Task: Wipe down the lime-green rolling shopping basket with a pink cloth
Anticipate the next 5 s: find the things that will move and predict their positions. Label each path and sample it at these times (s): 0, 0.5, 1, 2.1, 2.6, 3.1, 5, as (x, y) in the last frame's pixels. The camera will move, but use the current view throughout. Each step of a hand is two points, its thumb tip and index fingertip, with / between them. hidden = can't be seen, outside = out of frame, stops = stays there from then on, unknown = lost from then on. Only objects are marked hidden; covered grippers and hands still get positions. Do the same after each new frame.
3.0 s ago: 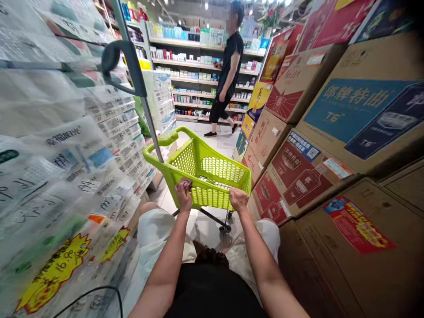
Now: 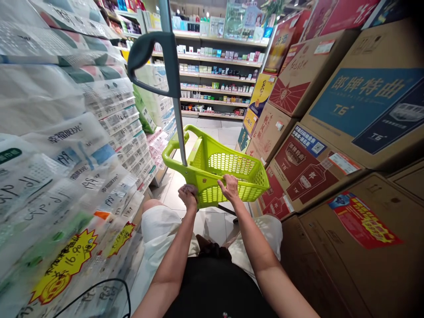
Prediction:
pink cloth: (189, 190) (187, 191) (191, 193) (186, 150) (185, 141) (185, 138) hidden
left hand: (186, 186)/(185, 187) (184, 182)/(183, 186) (188, 184)/(187, 188) (188, 151)/(181, 146) (187, 144)/(181, 137) (187, 142)/(184, 136) unknown

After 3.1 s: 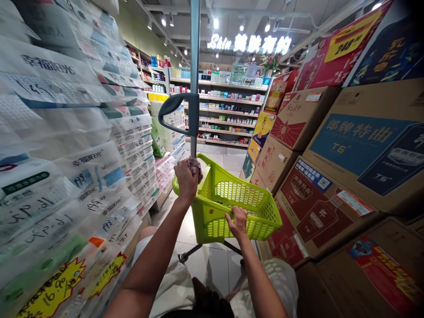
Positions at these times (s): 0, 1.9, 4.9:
pink cloth: (193, 167) hidden (200, 222)

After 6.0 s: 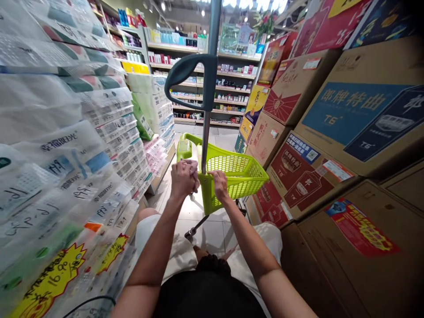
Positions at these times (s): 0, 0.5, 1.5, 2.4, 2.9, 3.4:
pink cloth: (191, 171) (196, 172) (203, 178) (164, 167) (191, 165) (193, 174)
left hand: (191, 174)/(193, 171) (201, 171)/(200, 170) (207, 168)/(202, 174) (169, 167)/(169, 165) (194, 165)/(195, 167) (195, 177)/(198, 177)
right hand: (216, 175)/(207, 175) (218, 171)/(209, 175) (219, 171)/(211, 177) (221, 174)/(214, 180) (223, 174)/(218, 180) (222, 175)/(219, 182)

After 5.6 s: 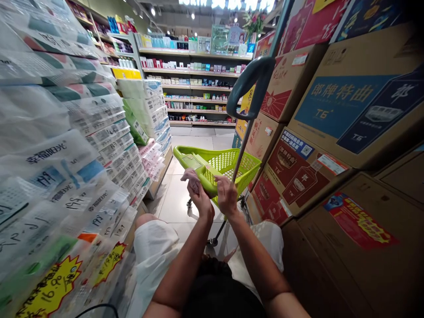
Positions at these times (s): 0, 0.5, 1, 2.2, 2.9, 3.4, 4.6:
pink cloth: (191, 178) hidden hidden (204, 164) (196, 158) (182, 152) (196, 176)
right hand: (220, 185)/(213, 182) (213, 185)/(206, 186) (224, 186)/(217, 191) (224, 183)/(223, 192) (225, 184)/(224, 192) (223, 182)/(223, 191) (243, 181)/(243, 190)

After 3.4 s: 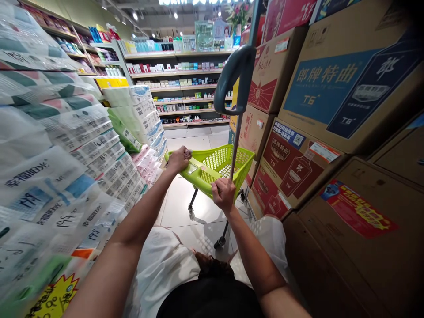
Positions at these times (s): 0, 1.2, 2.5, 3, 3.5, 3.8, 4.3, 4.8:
lime-green rolling shopping basket: (213, 170) (212, 173) (204, 176) stops
pink cloth: (171, 156) (187, 180) (179, 189) (175, 196) (164, 188) (156, 183) (180, 177) (184, 183)
left hand: (187, 159)/(186, 151) (188, 178)/(186, 179) (173, 185)/(175, 185) (169, 193)/(169, 195) unknown
right hand: (214, 184)/(214, 193) (234, 180)/(235, 189) (222, 180)/(226, 188) (225, 183)/(227, 189) (228, 179)/(230, 185) (229, 177)/(230, 183) (230, 176)/(232, 182) (237, 175)/(236, 180)

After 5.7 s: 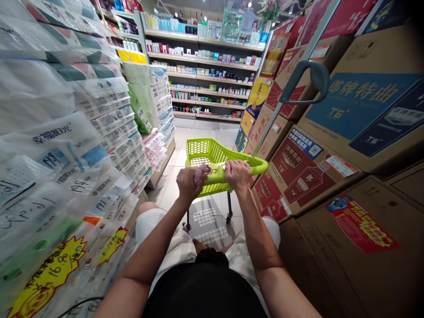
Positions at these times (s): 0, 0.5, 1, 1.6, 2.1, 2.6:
pink cloth: (201, 173) (181, 173) (189, 186) (189, 169) (197, 177) (200, 178)
left hand: (205, 174)/(200, 173) (181, 170)/(181, 171) (184, 176)/(187, 177) (189, 171)/(188, 171) (194, 175)/(200, 176) (197, 175)/(201, 181)
right hand: (226, 163)/(225, 168) (224, 166)/(223, 165) (229, 167)/(226, 166) (231, 168)/(227, 167) (234, 169)/(229, 168) (238, 171)/(232, 170)

